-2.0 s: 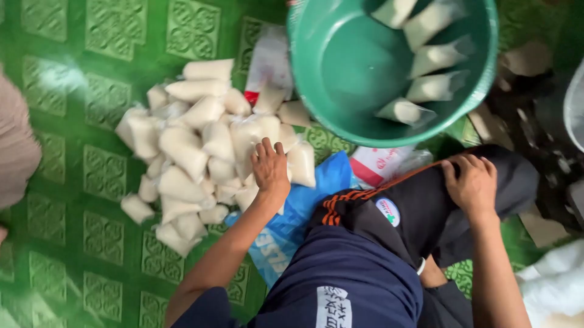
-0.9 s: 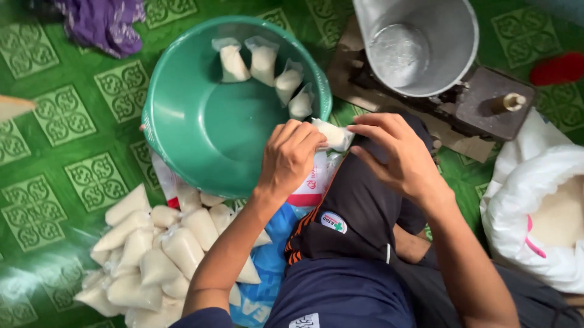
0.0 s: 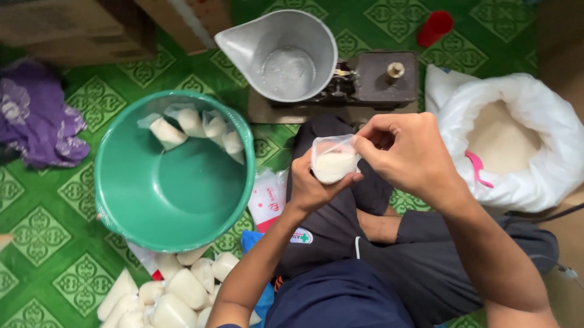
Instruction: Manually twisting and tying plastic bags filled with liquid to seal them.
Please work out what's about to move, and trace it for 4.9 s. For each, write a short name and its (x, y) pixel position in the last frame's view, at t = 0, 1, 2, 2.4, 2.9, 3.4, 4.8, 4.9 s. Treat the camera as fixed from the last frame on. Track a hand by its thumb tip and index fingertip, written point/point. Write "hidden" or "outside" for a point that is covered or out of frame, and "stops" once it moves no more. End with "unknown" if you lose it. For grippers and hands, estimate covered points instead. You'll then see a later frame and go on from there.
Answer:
small plastic bag of white filling: (334, 162) (392, 186) (377, 186) (367, 191) (377, 223) (373, 176) (357, 186) (356, 190)
left hand: (361, 176)/(341, 150) (412, 200)/(400, 184) (390, 200)/(382, 187) (390, 204)/(375, 200) (383, 238)/(381, 226) (399, 181)/(385, 168) (378, 201)/(363, 185) (383, 202)/(367, 186)
right hand: (361, 143)/(361, 150) (414, 193)/(422, 178) (405, 171)/(407, 148) (373, 169)/(395, 175) (389, 203)/(425, 199) (477, 172)/(439, 125) (345, 178)/(367, 144) (362, 163)/(377, 162)

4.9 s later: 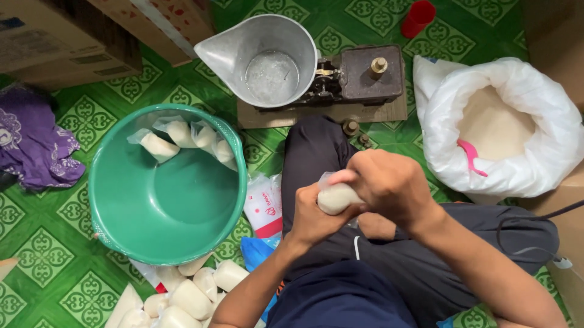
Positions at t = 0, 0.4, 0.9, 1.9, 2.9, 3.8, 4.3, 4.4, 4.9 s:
small plastic bag of white filling: (336, 197) (335, 201) (342, 225) (319, 164) (330, 166) (327, 157) (330, 177) (331, 180) (335, 194)
left hand: (364, 206)/(349, 191) (366, 209)/(350, 199) (356, 241)/(347, 227) (317, 162)/(315, 160) (312, 175)/(310, 167) (314, 164)/(312, 167) (316, 178)/(315, 178) (317, 180)/(315, 180) (316, 193)/(314, 193)
right hand: (337, 170)/(354, 168) (327, 181)/(357, 172) (345, 199)/(379, 190) (321, 160)/(333, 152) (333, 163)/(341, 161) (339, 165)/(342, 164) (344, 177)/(348, 173) (346, 180)/(346, 173) (357, 193)/(350, 187)

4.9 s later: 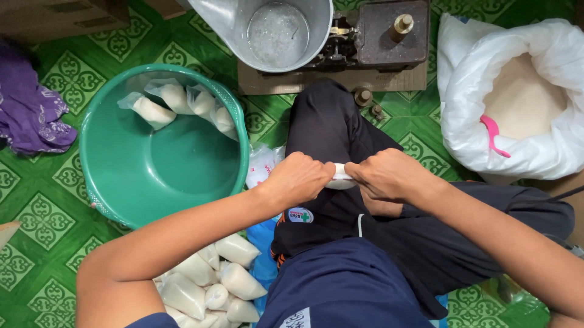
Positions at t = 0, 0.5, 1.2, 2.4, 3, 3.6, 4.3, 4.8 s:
small plastic bag of white filling: (340, 176) (336, 172) (336, 191) hidden outside (345, 213) (363, 134) (353, 204)
left hand: (320, 174)/(317, 174) (324, 182)/(314, 182) (332, 182)/(332, 203) (494, 179)/(465, 160) outside (335, 212)/(316, 206) (374, 173)/(355, 165) (348, 195)/(331, 180)
right hand: (364, 175)/(356, 167) (347, 176)/(362, 191) (345, 183)/(347, 200) (483, 197)/(482, 205) (427, 271)/(433, 271) (365, 222)/(388, 203) (375, 168)/(379, 203) (366, 169)/(363, 165)

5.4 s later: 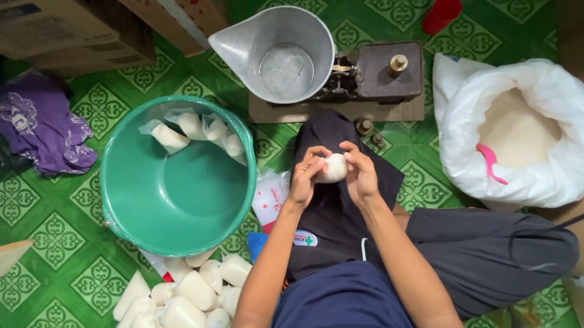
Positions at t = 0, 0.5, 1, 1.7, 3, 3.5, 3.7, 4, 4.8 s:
small plastic bag of white filling: (333, 168) (329, 162) (330, 162) (330, 163) (330, 158) (327, 159) (328, 156) (331, 155) (332, 159)
left hand: (323, 161)/(325, 176) (327, 163)/(332, 160) (329, 159)/(325, 155) (328, 157)/(322, 149) (331, 156)/(329, 155) (319, 154)/(313, 158) (320, 153)/(315, 155) (336, 161)/(328, 143) (328, 155)/(319, 162)
right hand: (347, 155)/(348, 166) (334, 164)/(331, 159) (334, 154)/(336, 149) (334, 156)/(333, 155) (330, 153)/(335, 160) (338, 159)/(343, 165) (339, 158)/(344, 163) (340, 154)/(339, 152) (342, 157)/(348, 162)

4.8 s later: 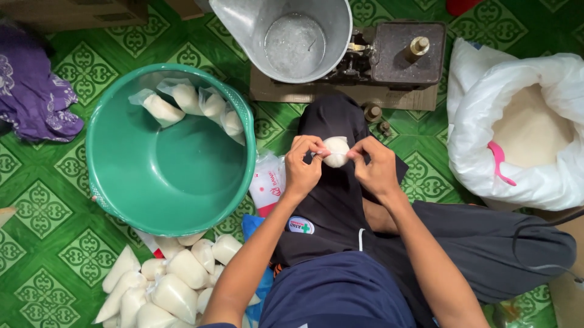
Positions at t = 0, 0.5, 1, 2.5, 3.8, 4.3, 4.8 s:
small plastic bag of white filling: (336, 152) (335, 151) (335, 153) (330, 144) (327, 145) (267, 196) (200, 286)
left hand: (333, 148)/(322, 156) (332, 142)/(328, 150) (339, 145)/(334, 128) (330, 141)/(337, 136) (342, 169)/(324, 129) (264, 193)/(275, 183) (206, 267)/(187, 278)
right hand: (346, 150)/(353, 156) (343, 132)/(341, 144) (338, 142)/(337, 137) (331, 141)/(340, 149) (348, 142)/(344, 143) (342, 141)/(334, 147) (274, 176)/(272, 176)

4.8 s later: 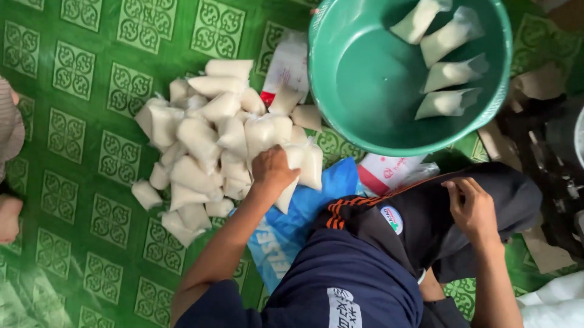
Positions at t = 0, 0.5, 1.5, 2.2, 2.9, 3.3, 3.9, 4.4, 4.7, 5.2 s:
small plastic bag of white filling: (287, 178) (315, 196) hidden hidden hidden hidden hidden hidden hidden hidden
small plastic bag of white filling: (443, 104) (443, 104) (508, 164) (544, 261) (560, 304) (532, 306) (517, 309) outside outside outside
left hand: (299, 170)/(278, 158) (359, 182)/(352, 169) (558, 171)/(549, 180) outside outside outside outside outside outside outside
right hand: (451, 189)/(448, 187) (485, 210)/(477, 210) outside outside outside outside outside outside outside outside

